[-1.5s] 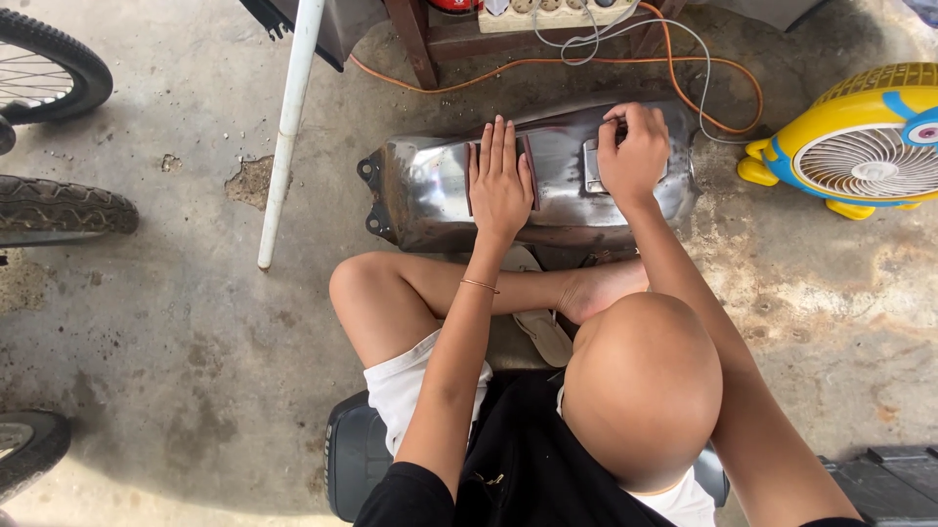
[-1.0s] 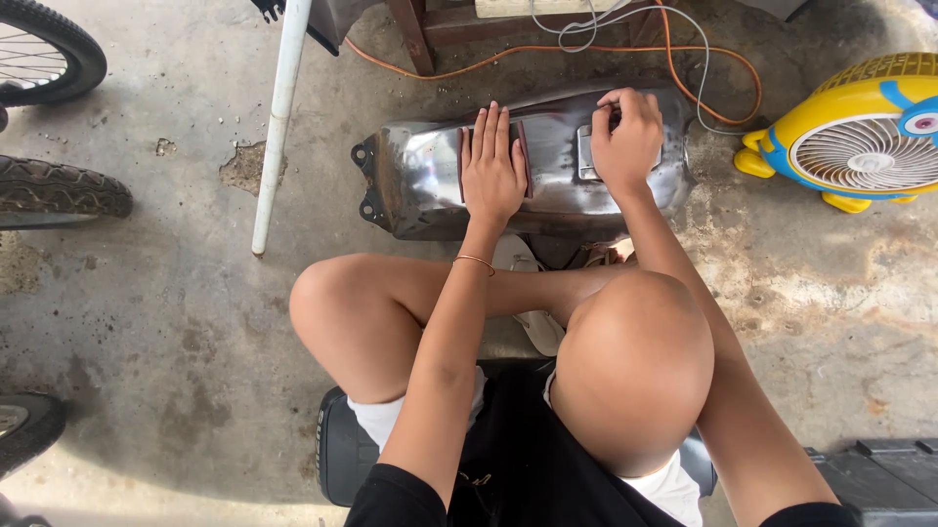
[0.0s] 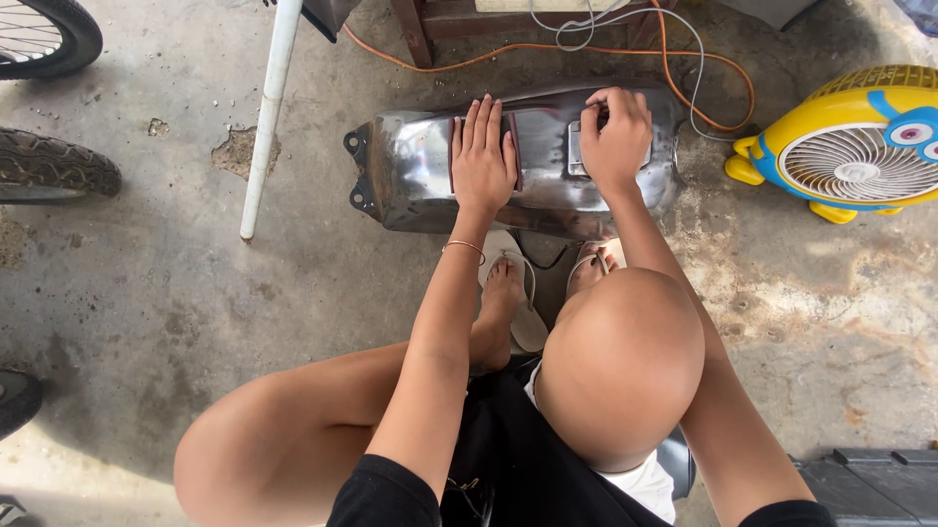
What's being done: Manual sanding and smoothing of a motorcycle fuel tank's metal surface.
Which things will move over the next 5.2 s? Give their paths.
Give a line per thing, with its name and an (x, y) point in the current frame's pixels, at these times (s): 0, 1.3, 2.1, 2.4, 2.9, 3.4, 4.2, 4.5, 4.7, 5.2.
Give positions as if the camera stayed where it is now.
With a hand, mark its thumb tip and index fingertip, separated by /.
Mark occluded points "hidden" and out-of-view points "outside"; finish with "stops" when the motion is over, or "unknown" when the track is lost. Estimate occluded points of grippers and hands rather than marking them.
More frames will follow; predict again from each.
dark red sandpaper sheet: (485, 155) (493, 113) (504, 151) (521, 148) (533, 112) (517, 173) (530, 104) (527, 111) (525, 135) (534, 108)
left hand: (508, 135)/(496, 102) (523, 104)/(524, 70) (537, 156)/(546, 112) (553, 137)/(550, 97) (567, 92)/(555, 77) (547, 155)/(540, 115) (559, 80)/(544, 66) (558, 96)/(546, 63) (556, 117)/(550, 83) (565, 88)/(552, 72)
right hand: (595, 109)/(591, 106) (589, 98)/(584, 102) (585, 106)/(579, 110) (589, 105)/(582, 108) (587, 109)/(586, 102) (585, 111)/(587, 105) (592, 91)/(595, 92) (593, 83)/(594, 80) (588, 92)/(589, 92) (592, 96)/(591, 97)

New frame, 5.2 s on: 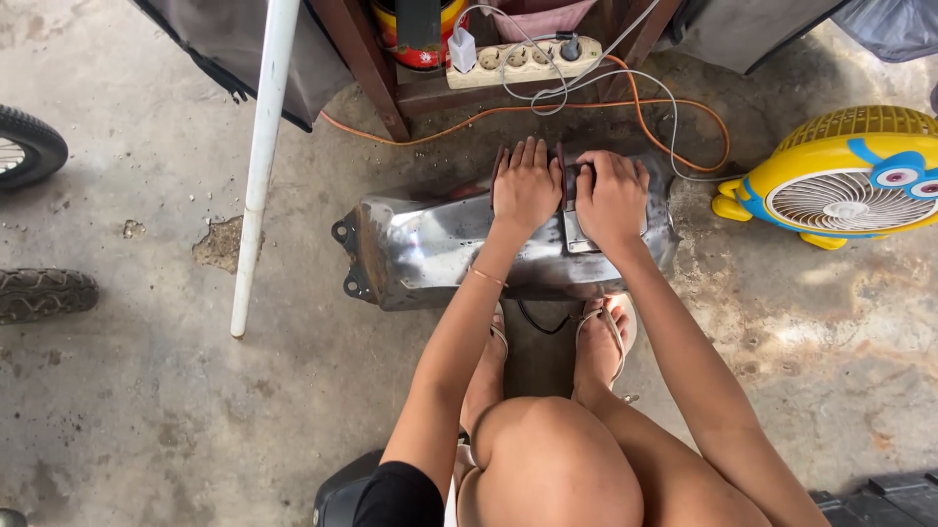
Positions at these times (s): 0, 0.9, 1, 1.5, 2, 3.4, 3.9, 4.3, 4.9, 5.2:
dark red sandpaper sheet: (528, 179) (519, 183) (517, 178) (529, 238) (515, 183) (512, 179) (523, 251) (503, 180) (510, 242) (502, 204)
left hand: (557, 160)/(541, 142) (546, 162)/(531, 149) (546, 157)/(528, 154) (558, 218)/(548, 180) (542, 164)/(525, 152) (539, 161)/(520, 143) (555, 234)/(546, 195) (528, 161)/(510, 149) (537, 223)/(526, 185) (527, 184)/(511, 158)

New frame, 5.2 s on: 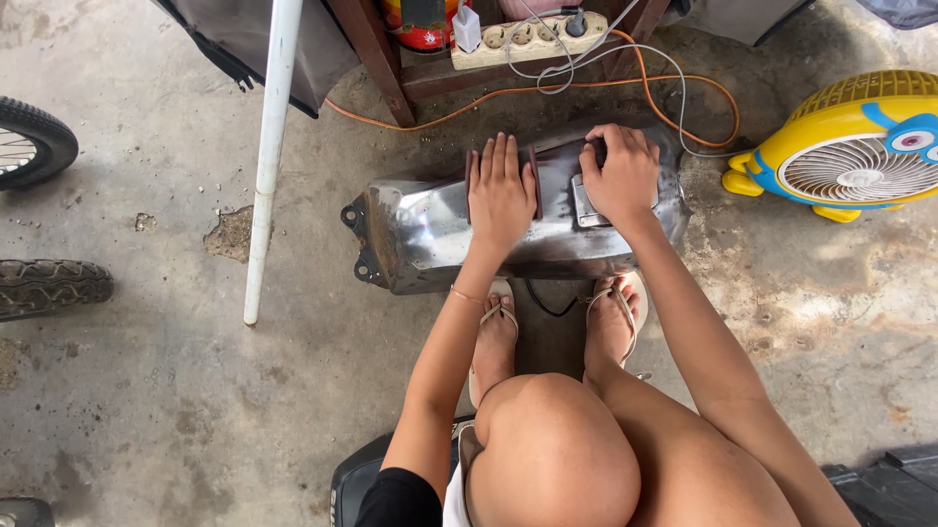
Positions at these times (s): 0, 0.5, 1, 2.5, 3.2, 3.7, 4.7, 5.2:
dark red sandpaper sheet: (503, 184) (494, 177) (497, 210) (458, 173) (476, 236) (464, 177) (450, 198) (446, 203)
left hand: (527, 163)/(511, 137) (518, 155)/(501, 133) (522, 189)/(506, 154) (482, 152)/(466, 140) (498, 214)/(481, 178) (486, 154)/(472, 140) (469, 176)/(454, 150) (461, 182)/(444, 155)

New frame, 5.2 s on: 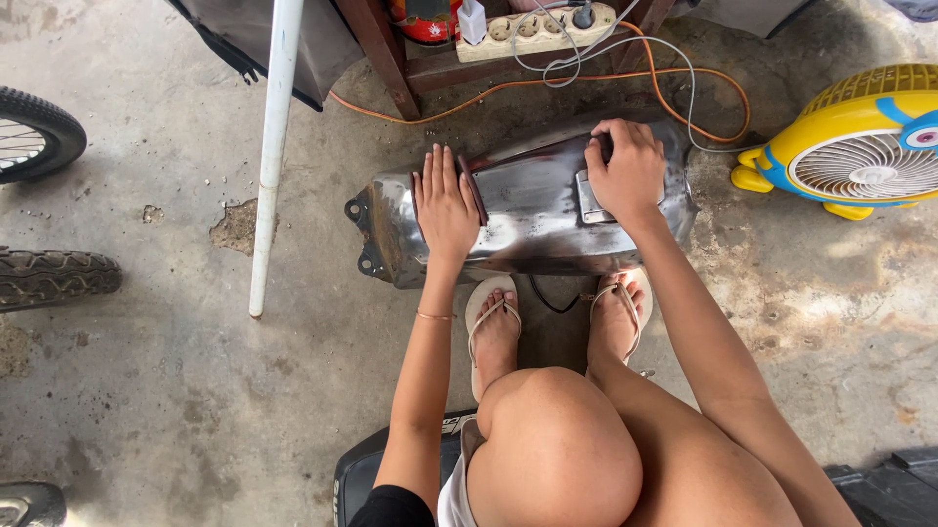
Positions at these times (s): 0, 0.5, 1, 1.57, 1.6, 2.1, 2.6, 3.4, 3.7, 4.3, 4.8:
dark red sandpaper sheet: (448, 196) (460, 221) (448, 175) (461, 230) (461, 227) (452, 175) (463, 224) (455, 177) (463, 221) (456, 177) (463, 215)
left hand: (464, 175)/(448, 147) (479, 200)/(463, 165) (467, 155)/(454, 137) (480, 210)/(465, 175) (480, 209)/(465, 174) (472, 153)/(459, 136) (482, 205)/(465, 170) (476, 155)/(461, 133) (480, 200)/(465, 164) (478, 155)/(465, 135) (480, 195)/(464, 160)

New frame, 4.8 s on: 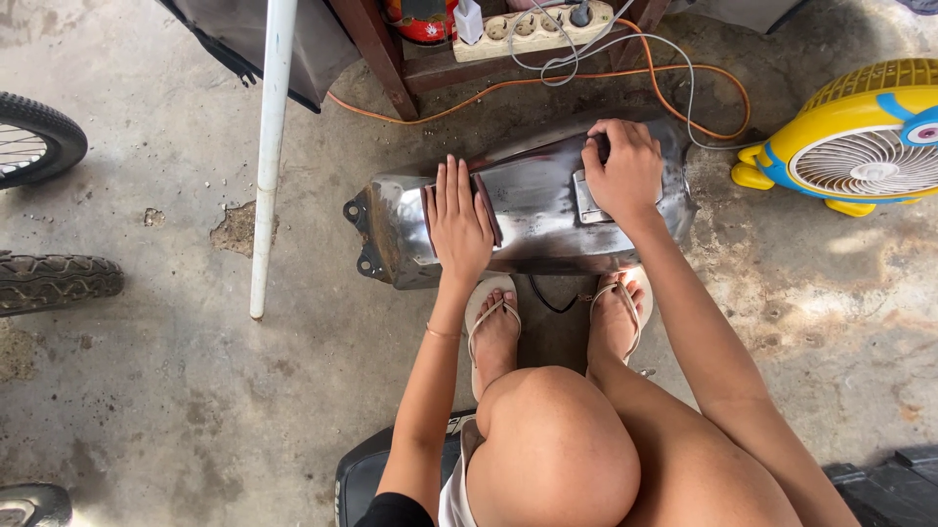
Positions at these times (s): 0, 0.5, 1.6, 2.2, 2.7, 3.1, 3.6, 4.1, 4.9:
dark red sandpaper sheet: (462, 215) (457, 198) (470, 195) (471, 205) (477, 196) (477, 176) (484, 223) (491, 171) (497, 176)
left hand: (479, 194)/(462, 160) (477, 175)/(464, 149) (494, 175)/(479, 147) (491, 181)/(473, 149) (501, 172)/(486, 144) (499, 157)/(486, 132) (508, 202)/(494, 165) (516, 150)/(503, 129) (525, 155)/(511, 134)

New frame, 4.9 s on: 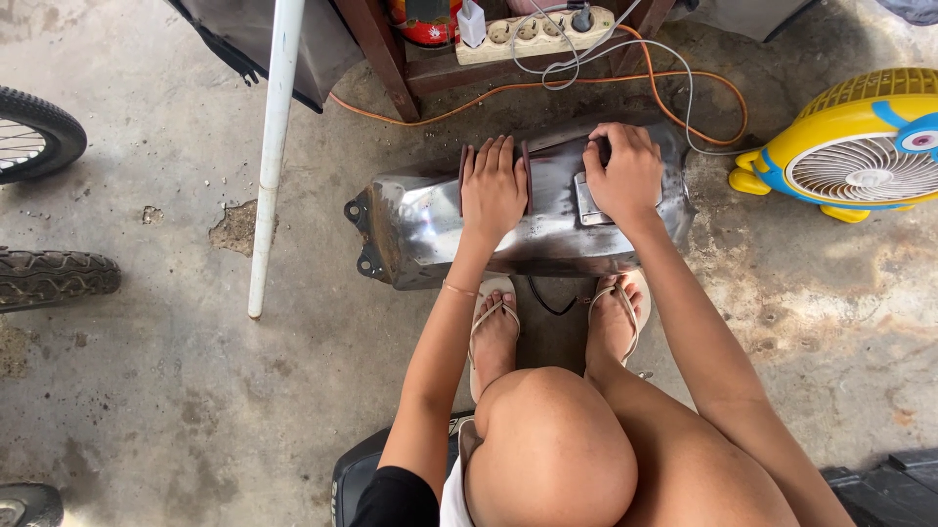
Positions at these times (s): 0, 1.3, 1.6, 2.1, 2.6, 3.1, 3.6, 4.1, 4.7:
dark red sandpaper sheet: (495, 179) (520, 163) (517, 201) (516, 181) (515, 179) (515, 205) (516, 159) (516, 221) (510, 165)
left hand: (523, 158)/(510, 137) (550, 144)/(537, 126) (545, 180)/(536, 145) (545, 159)/(533, 132) (543, 159)/(533, 128) (544, 187)/(534, 149) (546, 137)/(534, 124) (544, 201)/(538, 162) (537, 145)/(525, 122)

